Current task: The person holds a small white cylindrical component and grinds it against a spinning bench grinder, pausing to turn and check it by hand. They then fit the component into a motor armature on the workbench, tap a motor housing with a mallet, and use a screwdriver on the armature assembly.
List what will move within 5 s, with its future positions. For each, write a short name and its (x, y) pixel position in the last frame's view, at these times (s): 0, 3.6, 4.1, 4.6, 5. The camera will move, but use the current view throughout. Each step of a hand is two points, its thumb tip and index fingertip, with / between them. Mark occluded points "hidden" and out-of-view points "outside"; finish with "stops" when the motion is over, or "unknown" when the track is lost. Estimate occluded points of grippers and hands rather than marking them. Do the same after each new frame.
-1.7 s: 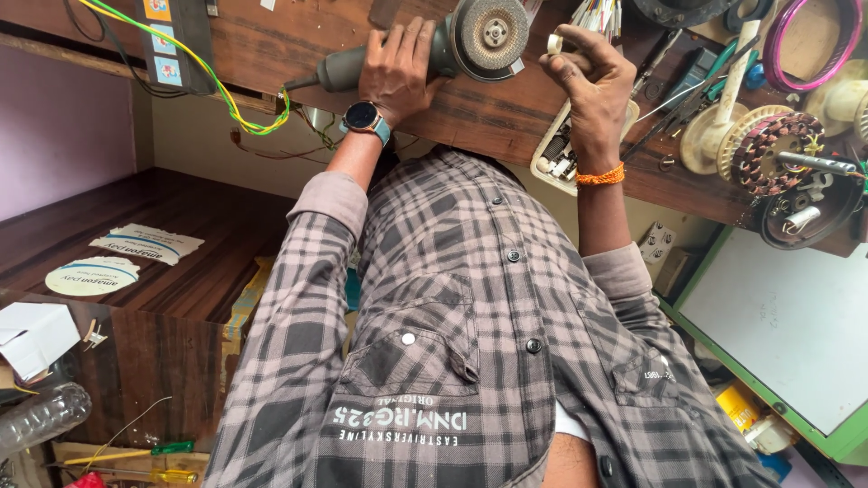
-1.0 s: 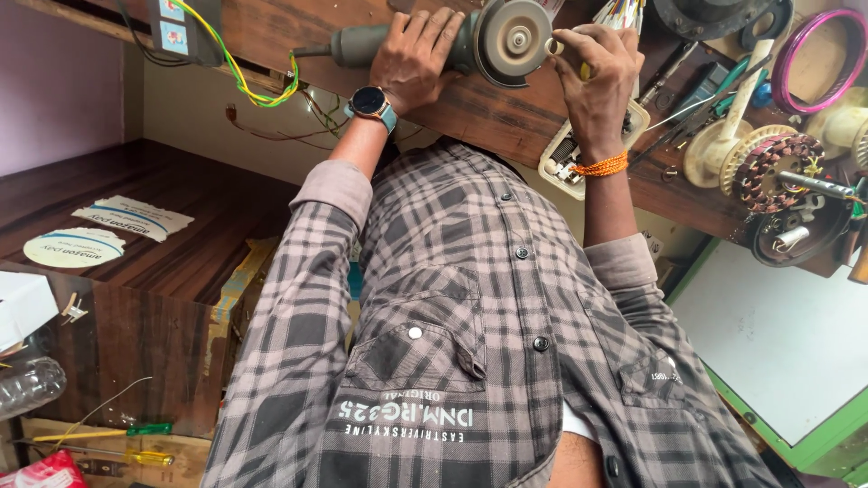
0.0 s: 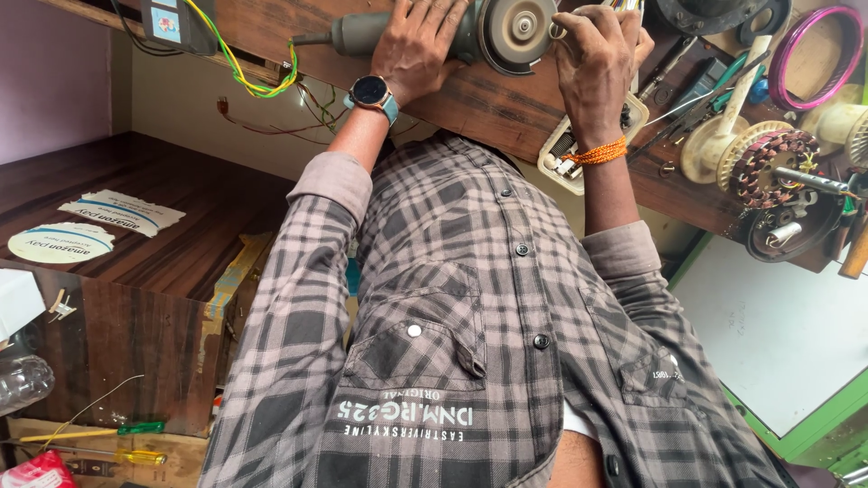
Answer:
small white cylindrical bushing: (557, 30) hidden (563, 5) (565, 35) (622, 32)

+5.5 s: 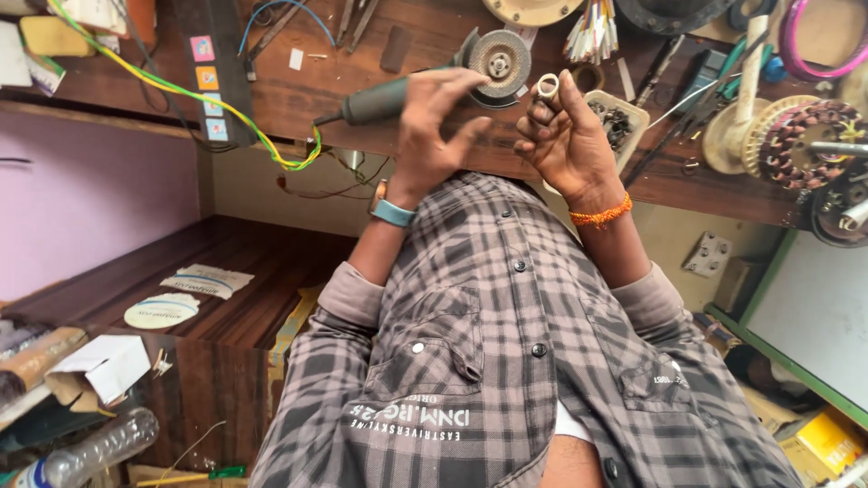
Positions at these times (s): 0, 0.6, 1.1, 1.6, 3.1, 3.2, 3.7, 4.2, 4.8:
small white cylindrical bushing: (548, 85) (498, 110) (511, 116) (517, 124) (555, 103) (565, 105) (538, 115) (537, 74) (536, 73)
left hand: (488, 122)/(478, 77) (491, 109)/(493, 111) (500, 130)/(503, 111) (509, 139)/(511, 116) (423, 82)/(418, 72) (437, 95)/(421, 66) (472, 109)/(448, 46) (476, 107)/(443, 50) (463, 86)/(448, 42)
right hand: (572, 74)/(541, 94) (493, 128)/(502, 92) (517, 111)/(498, 106) (535, 115)/(513, 116) (575, 108)/(551, 88) (588, 107)/(557, 97) (542, 120)/(542, 99) (533, 83)/(543, 61) (539, 84)/(537, 61)

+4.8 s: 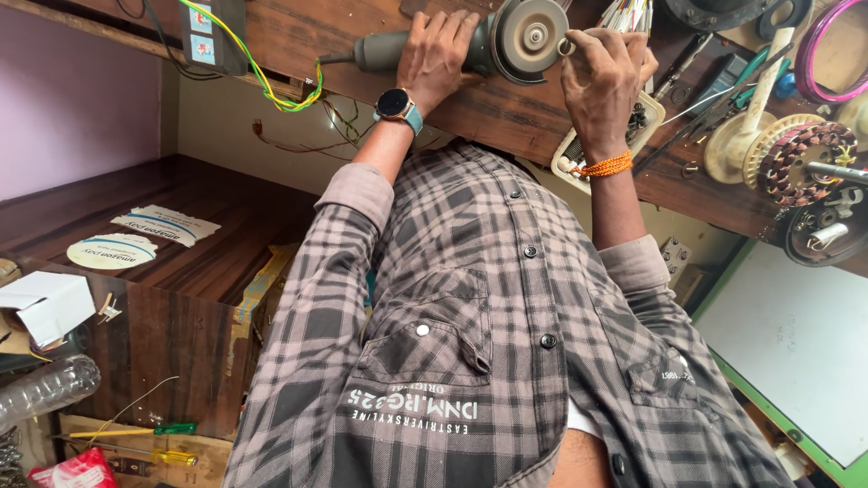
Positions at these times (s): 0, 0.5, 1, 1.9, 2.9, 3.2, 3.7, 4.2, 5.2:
small white cylindrical bushing: (566, 47) (566, 47) (568, 48) (574, 34) (575, 23) (576, 30) (576, 38) (577, 29) (589, 77)
left hand: (485, 49)/outside (492, 72)/outside stops
right hand: (566, 60)/(571, 34) (576, 56)/(566, 42) (579, 61)/(569, 47) (588, 51)/(580, 34) (591, 33)/(582, 19) (593, 40)/(579, 29) (595, 54)/(576, 34) (586, 34)/(579, 17) (616, 52)/(585, 56)

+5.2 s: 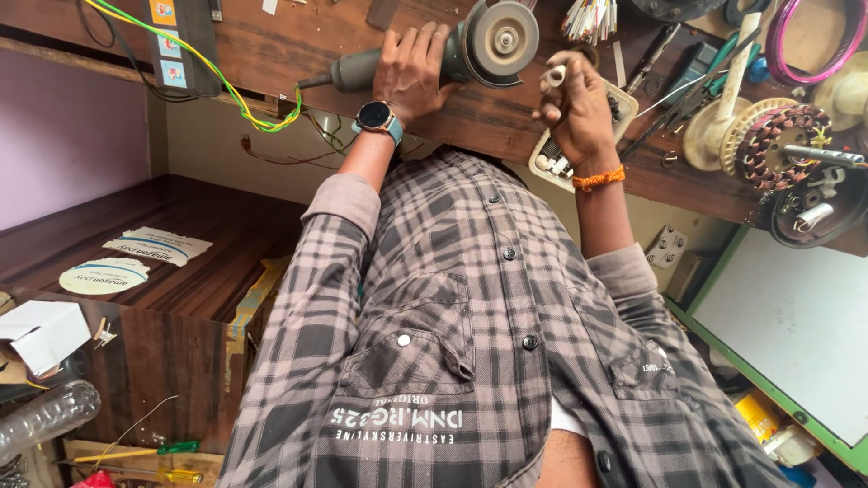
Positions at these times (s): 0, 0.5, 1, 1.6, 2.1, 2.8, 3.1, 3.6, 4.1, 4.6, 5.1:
small white cylindrical bushing: (556, 76) (543, 99) (553, 94) (586, 74) (560, 31) (540, 16) (545, 16) (548, 21) (549, 30) (546, 40) (548, 23)
right hand: (581, 50)/(551, 55) (558, 76)/(537, 83) (568, 76)/(544, 79) (593, 66)/(583, 49) (548, 32)/(559, 7) (537, 26)/outside (548, 25)/(547, 6) (557, 35)/(552, 19) (558, 40)/(549, 31) (563, 48)/(543, 38) (557, 37)/(550, 18)

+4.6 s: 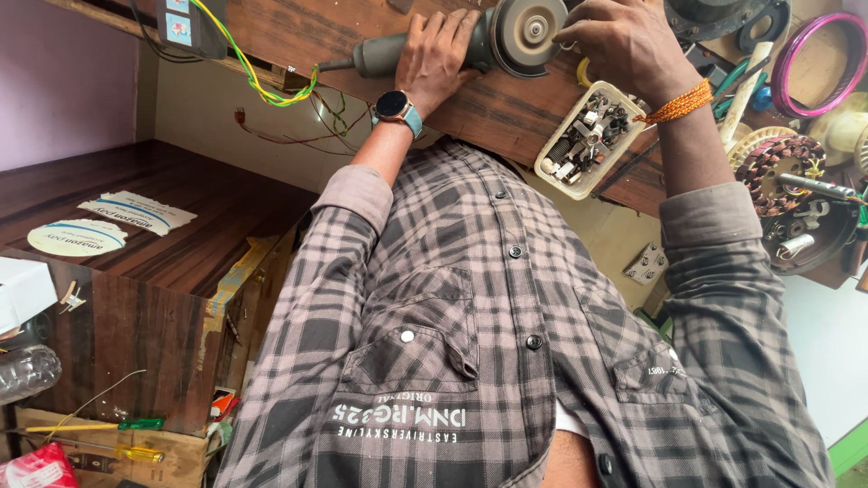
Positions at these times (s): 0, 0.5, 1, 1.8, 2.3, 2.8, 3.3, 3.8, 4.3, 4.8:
small white cylindrical bushing: (567, 42) (570, 25) (570, 3) (569, 34) (605, 1) (627, 16) (569, 50) (505, 86) (484, 116) (537, 174)
left hand: (483, 65)/outside (483, 67)/outside (485, 68)/outside (484, 68)/outside (481, 67)/outside (474, 76)/(474, 4) (515, 81)/(520, 35) (499, 92)/(502, 81) (474, 104)/(479, 107) (525, 176)/(544, 148)
right hand: (582, 53)/(564, 40) (578, 41)/(573, 21) (578, 18)/(584, 2) (586, 41)/(574, 35) (602, 18)/outside (651, 26)/(609, 19) (597, 48)/(562, 61) (531, 89)/(498, 94) (501, 120)/(498, 99) (553, 189)/(552, 170)

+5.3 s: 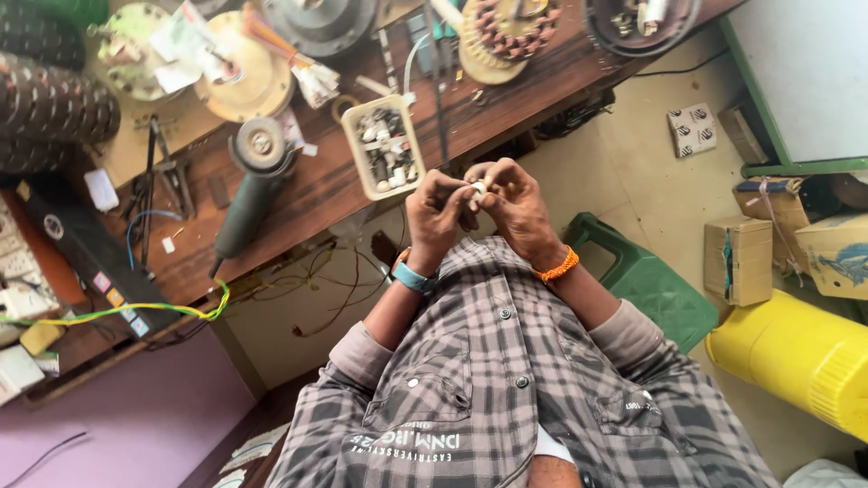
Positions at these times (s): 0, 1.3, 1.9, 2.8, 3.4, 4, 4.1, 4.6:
small white cylindrical bushing: (477, 190) outside outside outside (508, 6) (498, 13) stops
left hand: (468, 187)/(468, 187) (454, 101)/(454, 99) (518, 86)/(512, 92) (526, 67)/(505, 63) (499, 40)/(504, 11) (494, 45)/(486, 7) (494, 46)/(489, 5) (492, 43)/(494, 20)
right hand: (487, 199)/(484, 185) outside outside outside (681, 16)/(672, 12) (690, 30)/(681, 26) (694, 35)/(685, 31) (703, 45)/(693, 41)

